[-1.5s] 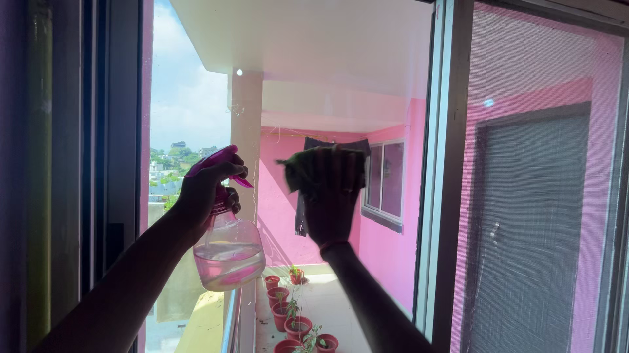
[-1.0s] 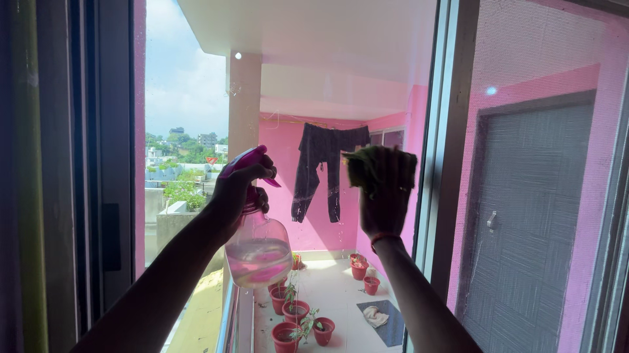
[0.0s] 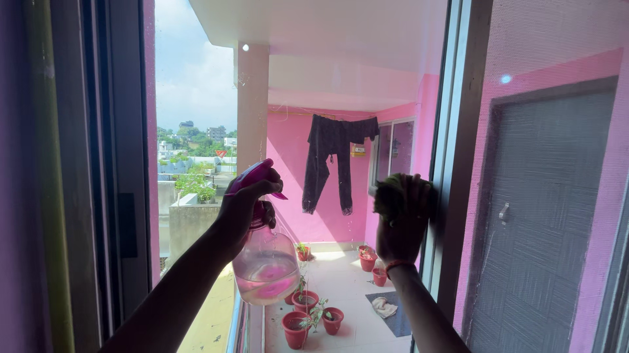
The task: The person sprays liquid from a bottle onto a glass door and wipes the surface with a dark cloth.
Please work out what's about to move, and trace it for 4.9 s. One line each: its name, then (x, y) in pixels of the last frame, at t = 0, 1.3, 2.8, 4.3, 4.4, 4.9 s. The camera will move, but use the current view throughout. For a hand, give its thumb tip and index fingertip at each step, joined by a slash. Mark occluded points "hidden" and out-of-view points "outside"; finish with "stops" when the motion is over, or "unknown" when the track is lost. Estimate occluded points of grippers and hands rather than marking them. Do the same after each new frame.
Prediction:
clear spray bottle with pink trigger: (263, 248) (270, 251) (216, 218) (173, 227) (173, 225) (159, 226)
dark green cloth: (403, 197) (382, 187) (265, 125) (222, 149) (228, 150) (305, 137)
left hand: (274, 188)/(273, 161) (281, 193)/(280, 168) (229, 148)/(227, 133) (192, 147)/(187, 155) (191, 151)/(185, 146) (170, 152)/(164, 135)
right hand: (383, 199)/(401, 174) (356, 192)/(383, 168) (249, 142)/(254, 103) (200, 171)/(201, 134) (210, 170)/(209, 138) (284, 143)/(300, 110)

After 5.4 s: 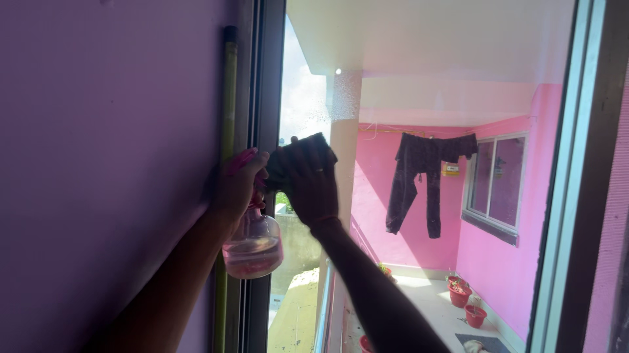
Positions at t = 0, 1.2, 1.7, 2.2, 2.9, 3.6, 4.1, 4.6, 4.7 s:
clear spray bottle with pink trigger: (253, 227) (247, 231) (244, 235) (243, 232) (270, 213) (274, 164) (267, 152) (277, 148) (275, 149)
dark green cloth: (300, 161) (296, 90) (291, 168) (344, 99) (294, 113) (350, 92) (344, 89) (353, 85) (350, 83)
left hand: (267, 156)/(265, 168) (267, 162)/(265, 177) (263, 164)/(264, 169) (266, 165)/(265, 170) (285, 149)/(284, 152) (288, 101)/(283, 86) (280, 89)/(274, 77) (284, 80)/(287, 75) (284, 80)/(289, 80)
right hand: (281, 177)/(283, 149) (280, 101)/(283, 69) (272, 186)/(273, 156) (331, 109)/(330, 86) (282, 127)/(277, 100) (335, 105)/(336, 88) (328, 105)/(331, 77) (336, 99)/(341, 63) (334, 99)/(340, 61)

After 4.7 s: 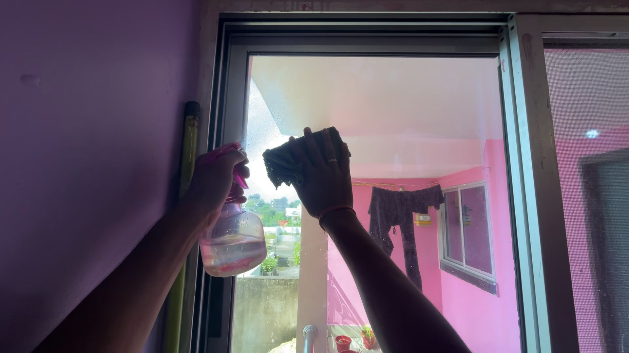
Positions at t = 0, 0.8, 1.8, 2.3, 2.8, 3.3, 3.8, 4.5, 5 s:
dark green cloth: (305, 156) (263, 130) (290, 125) (337, 138) (289, 134) (340, 123) (325, 116) (272, 123) (334, 117)
left hand: (241, 156)/(246, 156) (242, 151)/(240, 169) (245, 151)/(245, 148) (261, 157)/(262, 160) (256, 156)/(259, 166) (254, 155)/(259, 163) (252, 154)/(257, 166) (252, 153)/(259, 162) (254, 155)/(261, 160)
right hand: (291, 171)/(294, 137) (250, 143)/(255, 111) (277, 139)/(277, 107) (314, 149)/(328, 116) (278, 148)/(277, 119) (326, 134)/(335, 102) (313, 129)/(315, 98) (255, 146)/(261, 107) (322, 130)/(324, 96)

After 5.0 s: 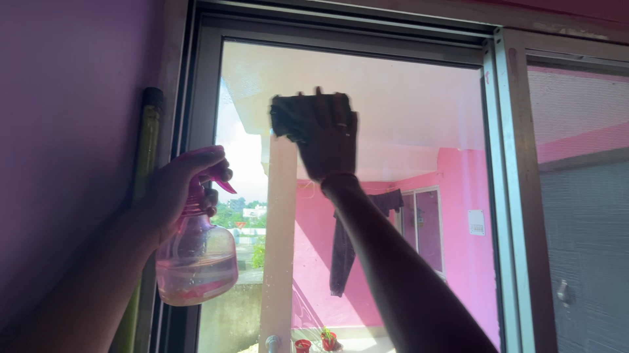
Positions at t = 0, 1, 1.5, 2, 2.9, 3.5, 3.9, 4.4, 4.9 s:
clear spray bottle with pink trigger: (197, 239) (198, 236) (199, 234) (194, 205) (186, 177) (170, 188) (166, 192) (171, 190) (162, 191)
dark green cloth: (311, 116) (306, 115) (282, 118) (269, 105) (289, 116) (224, 96) (280, 86) (246, 81) (285, 69)
left hand: (217, 154)/(225, 160) (217, 155)/(223, 168) (213, 147)/(221, 159) (199, 117)/(207, 131) (204, 96)/(207, 95) (183, 100)/(189, 116) (184, 104)/(188, 118) (180, 99)/(186, 117) (177, 102)/(184, 115)
right hand: (296, 129)/(300, 92) (293, 130)/(300, 93) (264, 132)/(267, 93) (254, 122)/(259, 83) (270, 138)/(278, 94) (185, 121)/(190, 79) (263, 96)/(272, 60) (218, 87)/(232, 51) (264, 86)/(274, 45)

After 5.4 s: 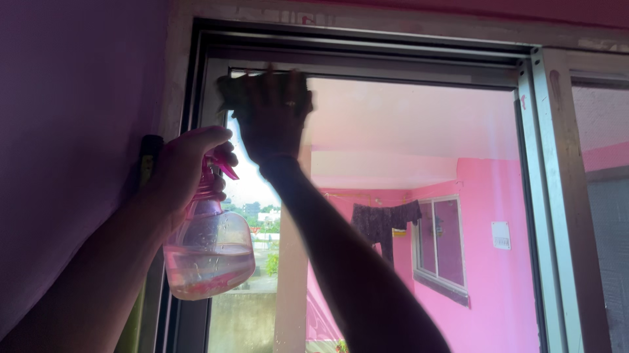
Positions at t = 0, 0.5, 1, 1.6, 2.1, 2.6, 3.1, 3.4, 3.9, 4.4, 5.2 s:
clear spray bottle with pink trigger: (208, 229) (205, 225) (217, 224) (215, 236) (215, 245) (218, 255) (236, 264) (244, 277) (243, 274) (270, 265) (285, 265)
dark green cloth: (263, 94) (255, 130) (244, 91) (255, 172) (265, 189) (274, 183) (287, 242) (299, 191) (384, 166) (308, 175) (340, 176)
left hand: (226, 133)/(228, 149) (224, 131)/(227, 152) (230, 128)/(232, 147) (231, 143)/(233, 159) (236, 154)/(237, 168) (243, 166)/(245, 180) (253, 180)/(254, 179) (265, 186)/(266, 196) (260, 187)/(262, 186) (289, 177)/(289, 193) (305, 179)/(307, 181)
right hand: (239, 111)/(249, 72) (215, 157)/(224, 114) (229, 119)/(226, 66) (227, 196)/(229, 158) (234, 215)/(244, 172) (241, 205)/(252, 168) (259, 269)/(254, 239) (274, 201)/(276, 171) (360, 182)/(376, 144) (278, 195)/(282, 161) (319, 193)/(326, 155)

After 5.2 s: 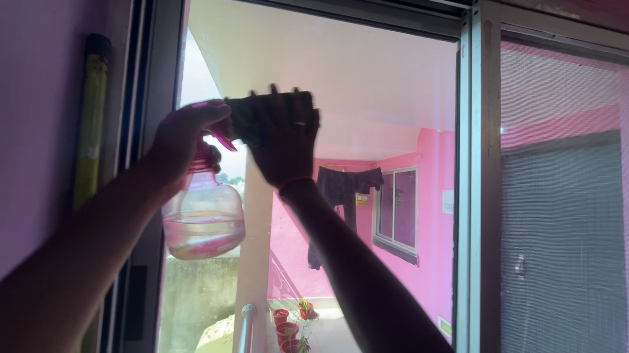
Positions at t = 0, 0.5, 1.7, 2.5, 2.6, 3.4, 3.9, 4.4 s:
clear spray bottle with pink trigger: (202, 196) (207, 199) (224, 195) (246, 187) (245, 189) (268, 197) (297, 210) (287, 213)
dark green cloth: (269, 117) (341, 120) (373, 132) (380, 129) (387, 135) (355, 121) (395, 143) (412, 148)
left hand: (223, 110)/(229, 115) (228, 111)/(231, 106) (250, 121)/(247, 109) (266, 114)/(266, 101) (266, 116)/(266, 105) (286, 126)/(288, 118) (323, 138)/(319, 152) (317, 144)/(310, 130)
right hand: (249, 133)/(255, 93) (319, 138)/(333, 95) (352, 145)/(369, 109) (359, 143)/(375, 106) (368, 148)/(385, 112) (338, 135)/(347, 96) (375, 155)/(390, 120) (389, 157)/(409, 125)

